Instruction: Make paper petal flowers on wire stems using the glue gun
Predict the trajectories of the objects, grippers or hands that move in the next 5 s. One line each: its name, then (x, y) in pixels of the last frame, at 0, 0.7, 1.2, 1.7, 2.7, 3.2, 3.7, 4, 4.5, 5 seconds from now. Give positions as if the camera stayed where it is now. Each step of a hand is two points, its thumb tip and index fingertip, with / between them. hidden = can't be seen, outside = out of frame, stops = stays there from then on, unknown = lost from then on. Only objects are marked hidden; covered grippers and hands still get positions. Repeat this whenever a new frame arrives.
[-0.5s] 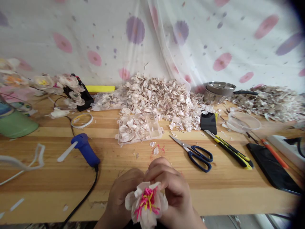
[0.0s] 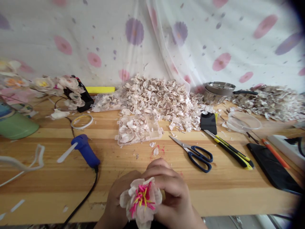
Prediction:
paper flower with pink and yellow center on wire stem: (142, 200) (120, 176) (124, 169) (129, 171) (116, 208) (90, 193) (89, 189) (84, 178) (85, 181) (86, 181)
right hand: (136, 210)/(138, 196) (145, 209)/(137, 203) (152, 194)/(153, 196) (158, 181)/(146, 180) (151, 185)/(162, 207) (118, 182)/(111, 181) (92, 163)/(95, 158) (90, 163)/(91, 158) (69, 210)/(69, 184) outside/(48, 216)

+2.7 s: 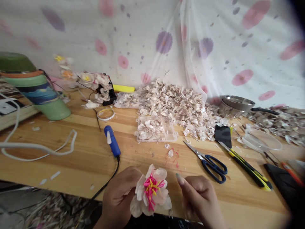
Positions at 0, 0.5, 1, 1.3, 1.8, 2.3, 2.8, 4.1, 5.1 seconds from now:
paper flower with pink and yellow center on wire stem: (151, 191) (128, 175) (128, 171) (123, 161) (124, 164) (131, 163) (128, 160) (123, 181) (117, 176)
blue hot glue gun: (112, 141) (112, 141) (112, 141) (112, 141) (112, 141) (112, 141) (112, 141) (112, 141) (142, 136)
left hand: (148, 180)/(147, 199) (130, 185)/(134, 201) (126, 187)/(130, 200) (126, 182)/(128, 196) (126, 184)/(127, 195) (135, 184)/(134, 200) (132, 181)/(134, 198) (131, 177)/(131, 177) (124, 188)/(121, 194)
right hand: (172, 181)/(180, 204) (144, 173)/(136, 170) (114, 153)/(115, 149) (112, 152)/(113, 148) (121, 182)/(115, 163) (119, 190)/(112, 182) (111, 184)/(116, 172) (137, 139)/(134, 147) (132, 145)/(134, 149)

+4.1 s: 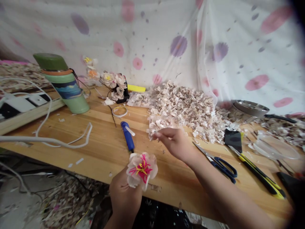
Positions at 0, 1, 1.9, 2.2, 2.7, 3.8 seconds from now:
paper flower with pink and yellow center on wire stem: (142, 170) (139, 164) (159, 138) stops
blue hot glue gun: (128, 136) (157, 133) (186, 162) stops
left hand: (149, 167)/(149, 167) (146, 175)/(144, 180) (163, 156)/(159, 163) stops
right hand: (156, 135)/(152, 142) (149, 140)/(150, 144) (174, 169)/(184, 175) stops

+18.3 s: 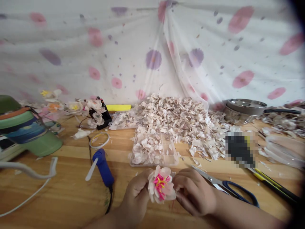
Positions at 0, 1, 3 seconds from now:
paper flower with pink and yellow center on wire stem: (161, 184) (167, 199) (155, 185)
left hand: (157, 180)/(161, 196) (163, 188)/(162, 206) (161, 191)/(158, 202)
right hand: (175, 191)/(173, 192) (173, 190)/(169, 191) (177, 156)/(177, 158)

